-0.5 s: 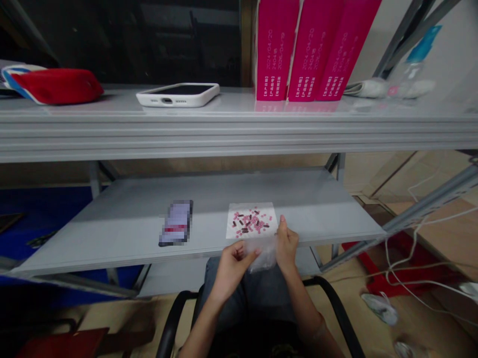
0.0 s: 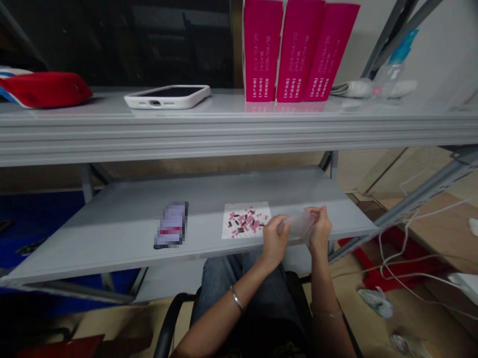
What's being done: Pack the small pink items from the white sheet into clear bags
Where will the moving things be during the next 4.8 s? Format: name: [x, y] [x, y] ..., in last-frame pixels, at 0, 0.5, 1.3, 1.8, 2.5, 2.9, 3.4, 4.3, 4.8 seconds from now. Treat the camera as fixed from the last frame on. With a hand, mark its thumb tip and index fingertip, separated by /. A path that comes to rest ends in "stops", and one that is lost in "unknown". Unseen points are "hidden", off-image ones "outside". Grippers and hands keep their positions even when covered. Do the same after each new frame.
left hand: [288, 224]/[292, 223] [295, 229]/[296, 220] [295, 226]/[292, 213] [293, 222]/[294, 216] [293, 221]/[294, 225] [291, 219]/[295, 222] [302, 231]/[295, 221] [297, 229]/[297, 228] [297, 221]/[297, 229]
right hand: [324, 209]/[307, 212] [312, 211]/[315, 207] [317, 207]/[308, 209] [315, 206]/[308, 213] [325, 207]/[312, 222] [319, 206]/[309, 218] [324, 210]/[310, 216] [330, 210]/[318, 220] [329, 209]/[318, 219]

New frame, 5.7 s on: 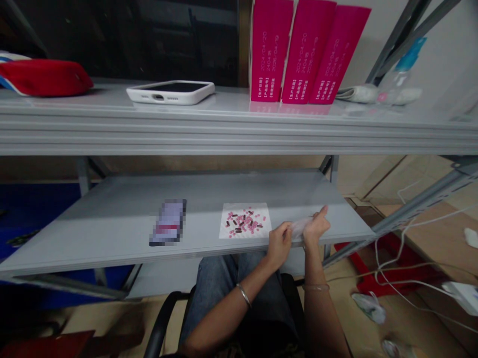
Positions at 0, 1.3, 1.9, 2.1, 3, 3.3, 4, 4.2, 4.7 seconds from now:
stack of clear zip bags: [300, 230] [270, 214] [221, 206] [208, 210] stops
single clear zip bag: hidden hidden hidden hidden hidden hidden [221, 221] [232, 247] [236, 249]
left hand: [291, 230]/[297, 227] [263, 203]/[262, 204] [218, 202]/[224, 197] [207, 205]/[213, 201] [206, 213]/[209, 213] [206, 213]/[210, 211] [217, 223]/[214, 222] [236, 244]/[237, 250] [237, 243]/[237, 255]
right hand: [327, 209]/[315, 219] [283, 216]/[284, 212] [226, 212]/[235, 206] [210, 221]/[219, 209] [190, 269]/[187, 268] [187, 275]/[184, 275] [224, 226]/[224, 234] [227, 234]/[228, 250] [235, 239]/[243, 252]

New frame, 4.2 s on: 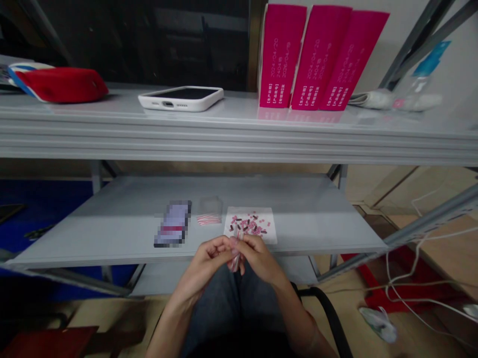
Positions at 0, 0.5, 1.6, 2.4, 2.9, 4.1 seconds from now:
single clear zip bag: [235, 253] [239, 255] [240, 260] [237, 267] [221, 251] [219, 237]
left hand: [240, 250]/[241, 256] [241, 248]/[240, 260] [235, 257]/[234, 265] [241, 287]/[240, 253] [229, 259]/[221, 239] [219, 245]/[225, 225]
right hand: [231, 239]/[231, 255] [239, 244]/[246, 258] [246, 256]/[246, 254] [237, 280]/[231, 264] [236, 244]/[232, 241] [269, 223]/[267, 221]

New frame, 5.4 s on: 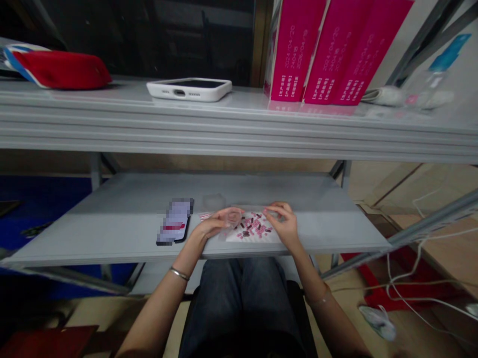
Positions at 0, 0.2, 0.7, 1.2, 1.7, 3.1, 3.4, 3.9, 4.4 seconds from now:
single clear zip bag: [232, 222] [232, 224] [231, 222] [223, 209] [231, 213] [235, 219] [237, 219] [234, 217] [234, 217]
left hand: [228, 227]/[240, 212] [229, 230]/[240, 216] [229, 227]/[240, 212] [228, 214]/[230, 199] [240, 217]/[235, 201] [242, 223]/[239, 207] [243, 223]/[241, 207] [241, 220]/[239, 204] [240, 220]/[238, 205]
right hand: [266, 213]/[265, 209] [244, 217]/[242, 214] [244, 233]/[244, 232] [240, 238]/[238, 238] [245, 225]/[244, 224] [268, 216]/[268, 216] [251, 211]/[251, 208] [272, 223]/[270, 223] [273, 228]/[272, 229]

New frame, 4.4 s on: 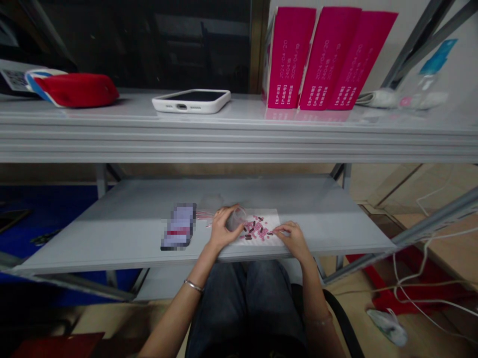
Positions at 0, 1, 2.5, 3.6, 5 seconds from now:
single clear zip bag: [236, 220] [230, 219] [233, 223] [234, 226] [262, 228]
left hand: [243, 223]/[240, 208] [235, 218]/[235, 206] [240, 227]/[239, 211] [244, 228]/[238, 213] [253, 220]/[253, 223]
right hand: [275, 231]/[274, 232] [268, 229]/[267, 230] [270, 234]/[271, 233] [242, 220]/[240, 217] [273, 214]/[271, 216]

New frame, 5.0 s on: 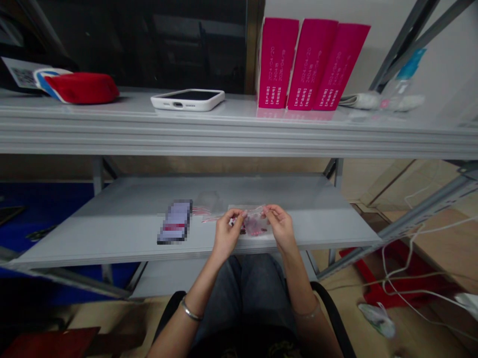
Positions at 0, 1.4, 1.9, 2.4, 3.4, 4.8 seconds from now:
single clear zip bag: [255, 222] [267, 243] [271, 243] [278, 239] [286, 218] [288, 222]
small pink pieces: [254, 231] [268, 254] [270, 253] [279, 250] [287, 227] [289, 229]
left hand: [246, 214]/[246, 217] [264, 234]/[265, 238] [265, 235]/[265, 237] [269, 230]/[269, 235] [277, 206]/[278, 205] [210, 226]/[216, 222]
right hand: [265, 209]/[264, 211] [269, 235]/[266, 234] [275, 234]/[273, 233] [288, 228]/[282, 231] [293, 207]/[293, 204] [220, 227]/[215, 222]

